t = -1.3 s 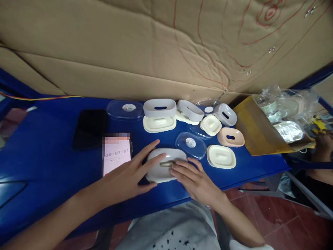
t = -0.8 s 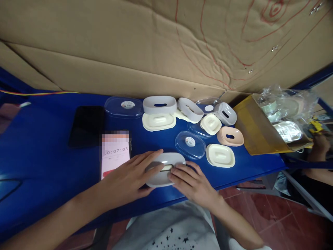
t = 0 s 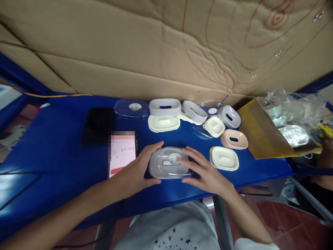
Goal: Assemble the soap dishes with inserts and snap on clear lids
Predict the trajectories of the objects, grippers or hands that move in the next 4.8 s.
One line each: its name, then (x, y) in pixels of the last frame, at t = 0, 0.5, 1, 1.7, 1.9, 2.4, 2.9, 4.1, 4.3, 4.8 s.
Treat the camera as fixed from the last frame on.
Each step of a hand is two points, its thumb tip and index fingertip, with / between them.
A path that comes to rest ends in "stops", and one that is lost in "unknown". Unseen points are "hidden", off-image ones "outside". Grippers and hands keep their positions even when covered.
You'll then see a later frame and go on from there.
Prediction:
grey slotted soap dish insert: (168, 165) (167, 165) (157, 143) stops
clear lid with sticker: (169, 162) (167, 163) (158, 141) stops
pink slotted soap dish insert: (234, 140) (234, 140) (234, 140) (200, 165) (189, 166) (188, 167) hidden hidden hidden (189, 167)
cream soap dish base: (224, 158) (224, 158) (211, 160) (187, 168) (189, 167) (188, 167) hidden hidden hidden (189, 167)
cream soap dish base: (214, 126) (214, 126) (214, 126) (214, 126) (214, 126) (216, 133) (188, 167) (186, 168) (190, 165) (221, 143)
left hand: (157, 177)/(162, 144) (162, 181)/(168, 152) (163, 164)/(179, 152) (176, 175)/(184, 159) (177, 178)/(183, 162) (174, 178)/(181, 166) (176, 178)/(182, 156) (178, 185)/(182, 161) (177, 180)/(184, 161) (175, 177)/(181, 167)
right hand: (184, 180)/(177, 160) (174, 180)/(166, 163) (211, 175)/(209, 159) (204, 181)/(195, 173) (193, 183)/(183, 174) (215, 143)/(213, 138) (184, 186)/(175, 177) (186, 189)/(183, 160) (193, 182)/(190, 158) (214, 136)/(217, 121)

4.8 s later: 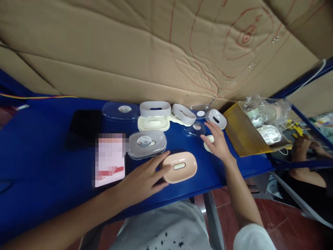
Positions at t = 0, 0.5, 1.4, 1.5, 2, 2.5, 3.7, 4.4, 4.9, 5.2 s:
grey slotted soap dish insert: (147, 144) (147, 144) (147, 144) (147, 144) (150, 144) (170, 154) (183, 154) stops
clear lid with sticker: (147, 142) (147, 142) (147, 142) (147, 142) (149, 142) (167, 153) stops
pink slotted soap dish insert: (179, 167) (177, 165) (176, 168) (176, 168) (192, 152) (200, 148) stops
clear lid with sticker: (200, 112) (214, 114) (178, 166) (178, 167) (193, 150) (201, 147) stops
cream soap dish base: (179, 121) (179, 121) (179, 121) (179, 121) (179, 121) (179, 121) (189, 125) (184, 124) (182, 122) (184, 121)
grey slotted soap dish insert: (184, 114) (184, 114) (184, 114) (184, 114) (184, 114) (184, 114) (193, 116) (200, 117) (197, 116) (197, 116)
cream soap dish base: (210, 144) (220, 146) stops
left hand: (165, 178)/(171, 167) (162, 175)/(172, 163) (168, 181)/(171, 155) (168, 181)/(172, 156) (150, 155)/(152, 142) (165, 166)/(169, 151) (180, 119)/(184, 119) (175, 128)/(181, 124) (149, 118)/(150, 114) (150, 121)/(150, 114)
right hand: (202, 137)/(204, 123) (216, 121)/(216, 113) (175, 182)/(168, 160) (174, 182)/(167, 161) (189, 164)/(190, 143) (184, 124)/(183, 117) (199, 128)/(197, 120) (204, 124)/(199, 119) (179, 135)/(177, 123) (185, 129)/(182, 125)

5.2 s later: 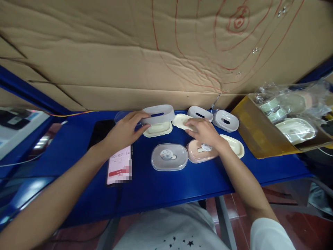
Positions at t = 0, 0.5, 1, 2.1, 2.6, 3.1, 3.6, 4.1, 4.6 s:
grey slotted soap dish insert: (157, 115) (141, 146) (175, 193) (173, 171) (171, 175) (170, 178) (170, 179) (169, 181) (168, 185)
cream soap dish base: (185, 122) (198, 164) (176, 195) (173, 171) (171, 175) (169, 178) (169, 179) hidden hidden
clear lid with sticker: (198, 130) (198, 130) (198, 130) (198, 130) (194, 127) (198, 129) (197, 130) (170, 183) (168, 183)
grey slotted soap dish insert: (200, 115) (200, 115) (200, 115) (200, 115) (196, 123) (202, 114) stops
left hand: (149, 125)/(149, 119) (128, 169)/(132, 155) (160, 218)/(170, 212) (157, 189)/(170, 182) (156, 193)/(165, 190) (158, 196)/(165, 194) (157, 198)/(165, 195) (162, 197)/(153, 172) (162, 197)/(155, 171)
right hand: (186, 130)/(184, 127) (210, 178)/(201, 167) (194, 205)/(188, 196) (203, 148)/(194, 140) (203, 135)/(197, 128) (206, 119)/(201, 115) (195, 139)/(186, 122) (173, 202)/(159, 169) (164, 202)/(152, 176)

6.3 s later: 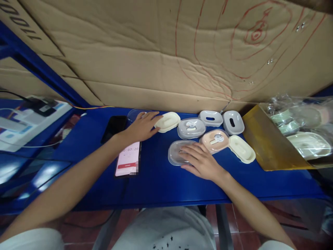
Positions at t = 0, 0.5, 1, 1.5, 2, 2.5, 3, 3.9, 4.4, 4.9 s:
pink slotted soap dish insert: (214, 141) (214, 141) (214, 141) (214, 141) (214, 141) (214, 141) (214, 141) (219, 153) stops
clear lid with sticker: (215, 140) (215, 140) (215, 140) (215, 140) (215, 140) (215, 140) (215, 140) (220, 151) stops
grey slotted soap dish insert: (211, 118) (210, 118) (211, 116) (191, 183) (179, 183) (175, 188) (179, 192) (172, 185) (177, 186) (180, 186)
cream soap dish base: (166, 122) (167, 122) (168, 117) (173, 195) (178, 184) (175, 188) (180, 191) (172, 184) (177, 185) (180, 185)
left hand: (158, 126)/(163, 117) (159, 129)/(162, 120) (161, 123)/(161, 122) (154, 211)/(164, 209) (160, 197)/(163, 185) (164, 201)/(167, 192) (167, 204)/(169, 197) (162, 198)/(162, 189) (166, 198)/(167, 189) (168, 200)/(169, 191)
right hand: (181, 166)/(178, 156) (217, 121)/(210, 116) (212, 120)/(208, 118) (205, 205)/(189, 197) (176, 204)/(165, 195) (233, 162)/(234, 148) (232, 135)/(235, 126) (221, 163)/(222, 145) (221, 167)/(227, 148) (220, 163)/(221, 147)

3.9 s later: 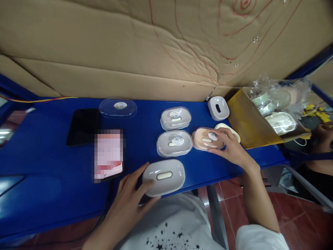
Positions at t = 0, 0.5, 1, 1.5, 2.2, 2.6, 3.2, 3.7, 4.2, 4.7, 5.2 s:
pink slotted soap dish insert: (208, 140) (207, 141) (206, 139) (204, 127) (204, 127) (204, 127) (204, 127) (208, 126) (187, 115) stops
clear lid with sticker: (209, 138) (208, 139) (207, 137) (204, 125) (204, 125) (204, 125) (204, 125) (208, 124) (187, 113) stops
grey slotted soap dish insert: (164, 177) (169, 177) (172, 177) (171, 174) (170, 177) (171, 180) (171, 182) (171, 165) (170, 156) (167, 165) (156, 156)
cream soap dish base: (164, 176) (169, 176) (172, 176) (171, 174) (170, 176) hidden hidden hidden hidden hidden hidden
clear lid with sticker: (118, 108) (118, 108) (118, 108) (118, 108) (139, 140) (173, 179) (172, 180) (173, 164) (172, 154) (168, 163) (157, 155)
grey slotted soap dish insert: (219, 108) (219, 108) (219, 108) (219, 108) (219, 108) (219, 108) (219, 108) (219, 108) (222, 108) (218, 125) (202, 141)
left hand: (154, 192)/(154, 184) (159, 191)/(159, 183) (161, 192)/(161, 184) (162, 190)/(161, 181) (159, 189)/(153, 166) (162, 194)/(157, 166) (160, 195)/(165, 176) (166, 177)/(167, 160) (170, 168)/(167, 153) (165, 177)/(162, 160) (154, 172)/(152, 151)
right hand: (209, 149)/(210, 132) (210, 153)/(215, 135) (208, 149)/(209, 134) (162, 123)/(155, 105) (140, 161)/(139, 128) (173, 203)/(173, 171) (185, 191)/(180, 163) (188, 140)/(186, 125) (203, 113)/(204, 103) (216, 135)/(214, 129) (225, 143)/(224, 134)

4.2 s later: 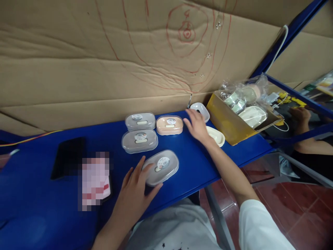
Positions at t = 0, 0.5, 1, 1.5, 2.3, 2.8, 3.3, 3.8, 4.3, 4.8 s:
grey slotted soap dish insert: (160, 168) (158, 177) (146, 171) (137, 165) stops
clear lid with sticker: (161, 166) (159, 175) (146, 169) (137, 162) stops
grey slotted soap dish insert: (200, 112) (196, 129) (183, 147) (183, 147) (166, 182) (161, 186) (161, 186) (159, 193) (164, 185) (192, 156)
cream soap dish base: (215, 136) (215, 136) (211, 135) (199, 168) (168, 184) (165, 186) (165, 186) hidden hidden hidden
clear lid with sticker: hidden (194, 117) (194, 117) (194, 117) (194, 117) (194, 117) (202, 135) (160, 190) (164, 182) (190, 154)
left hand: (159, 180)/(154, 165) (154, 190)/(150, 173) (143, 187)/(137, 167) (156, 198)/(160, 183) (158, 200)/(152, 178) (156, 205)/(158, 190) (153, 206)/(157, 192) (157, 210)/(156, 196) (160, 205)/(160, 191) (141, 193)/(140, 181)
right hand: (184, 120)/(184, 111) (198, 138)/(195, 133) (210, 144)/(208, 136) (205, 185)/(199, 180) (186, 195)/(174, 189) (189, 165)/(180, 156) (213, 142)/(210, 144) (184, 172)/(178, 162) (177, 198)/(167, 179) (197, 166)/(195, 150)

